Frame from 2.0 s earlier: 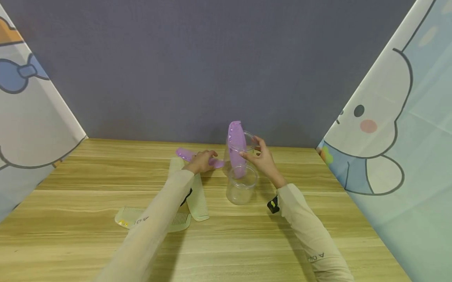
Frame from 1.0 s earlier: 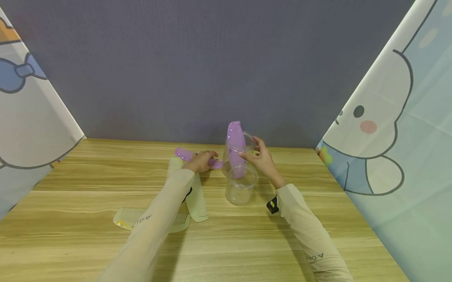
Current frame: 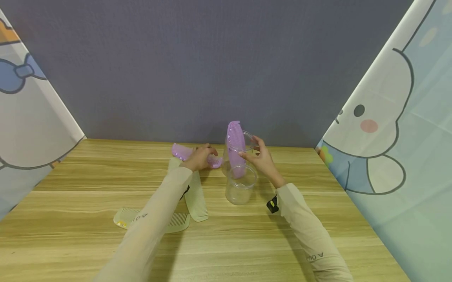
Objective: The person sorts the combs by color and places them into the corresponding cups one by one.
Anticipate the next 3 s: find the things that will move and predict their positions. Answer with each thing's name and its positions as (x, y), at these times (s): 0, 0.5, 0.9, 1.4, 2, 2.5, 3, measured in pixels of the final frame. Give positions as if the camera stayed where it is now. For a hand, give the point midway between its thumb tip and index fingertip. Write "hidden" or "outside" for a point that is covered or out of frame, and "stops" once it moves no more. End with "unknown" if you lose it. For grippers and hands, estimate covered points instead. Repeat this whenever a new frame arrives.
purple comb: (196, 157) (196, 158) (195, 158) (195, 158) (198, 153) (199, 144) (203, 135)
left hand: (213, 163) (209, 160) (207, 159) (206, 157) (206, 144) (205, 129) (204, 115)

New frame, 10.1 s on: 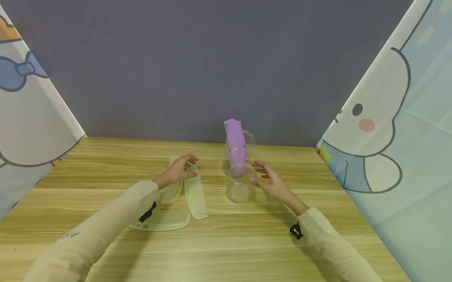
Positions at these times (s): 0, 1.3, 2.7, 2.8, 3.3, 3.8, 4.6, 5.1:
pale green comb: (195, 193) (195, 193) (195, 190) (196, 190) (196, 190) (197, 186) (200, 177) (201, 169)
left hand: (195, 168) (193, 173) (194, 168) (194, 168) (195, 165) (195, 159) (198, 150) (200, 143)
right hand: (254, 173) (248, 181) stops

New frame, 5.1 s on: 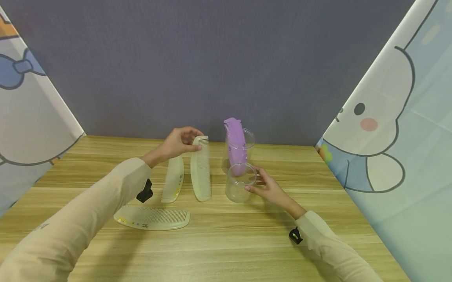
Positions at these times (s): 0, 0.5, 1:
pale green comb: (201, 169) (203, 157) (207, 142)
left hand: (199, 142) (201, 130) (205, 115)

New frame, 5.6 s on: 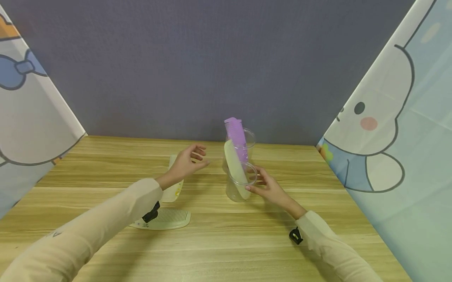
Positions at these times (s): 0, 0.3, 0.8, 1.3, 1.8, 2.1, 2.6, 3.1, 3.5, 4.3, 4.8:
pale green comb: (175, 186) (175, 186) (175, 186) (175, 186) (175, 186) (175, 186) (175, 186) (174, 178) (174, 178) (174, 173) (174, 171)
left hand: (205, 156) (193, 158) (177, 160) (173, 158) (175, 158) (175, 159) (176, 160) (175, 159) (175, 156) (170, 148) (172, 145)

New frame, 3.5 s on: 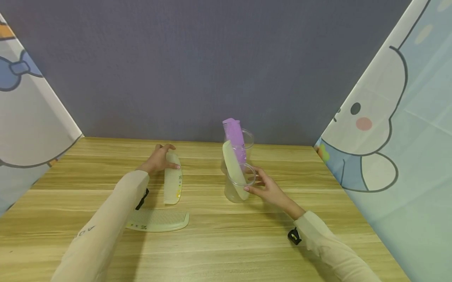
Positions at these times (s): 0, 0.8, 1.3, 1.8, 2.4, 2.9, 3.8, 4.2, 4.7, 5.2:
pale green comb: (173, 179) (173, 174) (173, 172) (175, 165) (181, 156) (186, 145) (201, 136) (215, 140) (228, 145) (233, 152)
left hand: (173, 157) (169, 149) (170, 146) (171, 138) (176, 128) (177, 116) (189, 102) (202, 108) (216, 114) (225, 124)

